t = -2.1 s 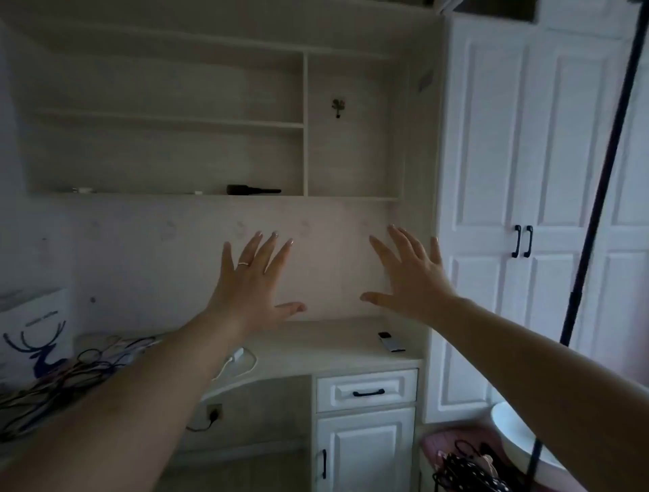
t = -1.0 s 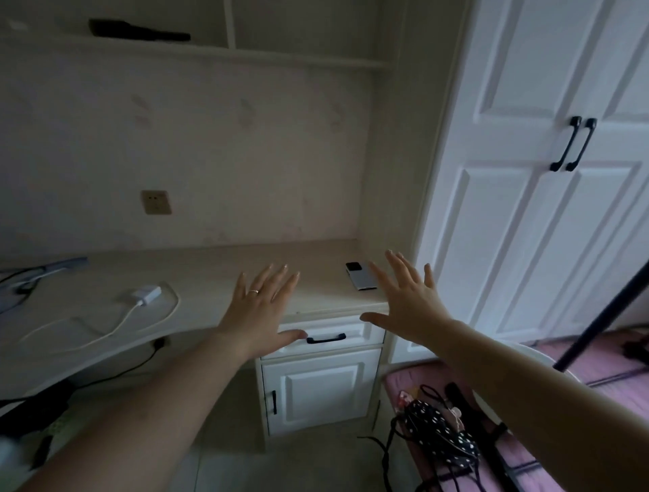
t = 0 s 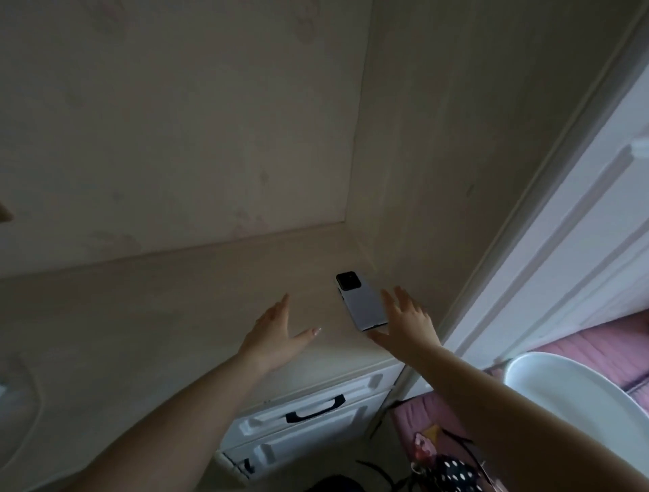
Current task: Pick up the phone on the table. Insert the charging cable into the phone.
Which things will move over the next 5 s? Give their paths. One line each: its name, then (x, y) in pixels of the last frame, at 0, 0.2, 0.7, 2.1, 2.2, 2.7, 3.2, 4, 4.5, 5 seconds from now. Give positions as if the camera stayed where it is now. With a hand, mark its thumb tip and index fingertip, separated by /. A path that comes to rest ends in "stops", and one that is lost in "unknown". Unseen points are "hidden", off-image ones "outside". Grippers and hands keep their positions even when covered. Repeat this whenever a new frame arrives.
light blue smartphone: (361, 300) (361, 300) (358, 294) (90, 366) (59, 379) (48, 357) (74, 323) (93, 297) (93, 282) (87, 283)
white charging cable: (30, 431) (30, 431) (30, 431) (30, 431) (30, 431) (30, 431) (43, 435) (44, 425) (31, 412) (23, 415)
left hand: (321, 326)/(288, 289) (331, 311)/(297, 287) (341, 315)/(315, 301) (79, 372)/(86, 356) (46, 384)/(56, 368) (4, 367)/(12, 368) (27, 358)/(25, 372) (51, 359)/(52, 350) (63, 323)/(78, 326) (60, 322)/(74, 316)
right hand: (365, 330)/(386, 285) (358, 321)/(379, 287) (352, 322)/(368, 291) (90, 370)/(91, 374) (58, 383)/(58, 387) (45, 360)/(50, 358) (71, 325)/(81, 326) (91, 299)/(101, 300) (90, 285)/(98, 286) (83, 286)/(94, 289)

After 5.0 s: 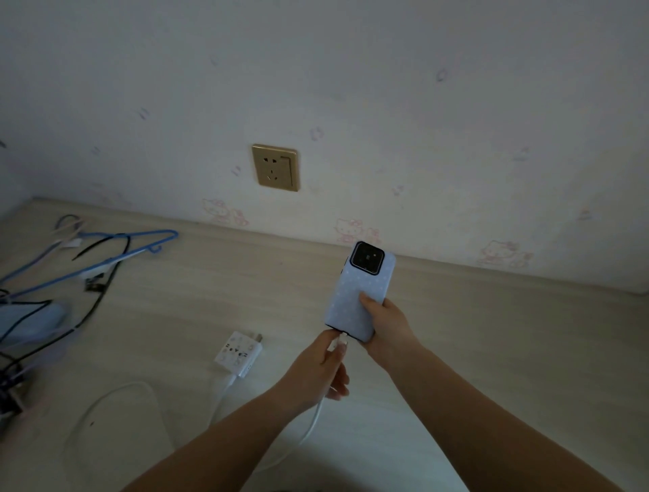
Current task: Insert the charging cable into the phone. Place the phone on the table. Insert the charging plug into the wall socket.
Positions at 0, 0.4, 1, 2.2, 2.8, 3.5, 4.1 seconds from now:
light blue smartphone: (360, 291) (359, 290) (349, 296) (328, 354) (326, 355) (340, 340) (340, 340)
white charging cable: (307, 432) (308, 433) (306, 440) (302, 457) (302, 457) (302, 457) (205, 400)
white charger plug: (238, 353) (238, 353) (238, 353) (238, 353) (238, 353) (244, 350) (248, 299)
left hand: (347, 340)/(353, 333) (348, 340)/(357, 341) (345, 342)/(350, 353) (317, 378)/(311, 354) (319, 380)/(309, 352) (260, 364)/(231, 335) (246, 303)/(244, 311)
right hand: (359, 296)/(357, 294) (357, 294)/(357, 293) (349, 300)/(351, 299) (324, 368)/(348, 352) (320, 368)/(349, 347) (268, 358)/(286, 340) (250, 299)/(264, 306)

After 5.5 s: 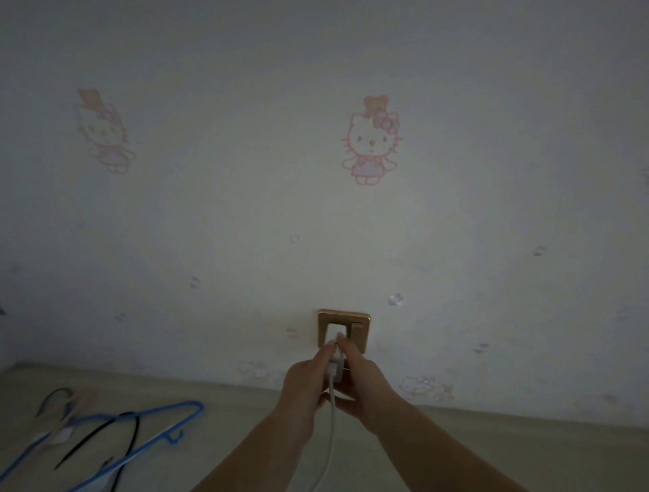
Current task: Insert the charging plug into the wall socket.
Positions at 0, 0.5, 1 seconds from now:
white charging cable: (331, 441) (329, 444) (324, 460)

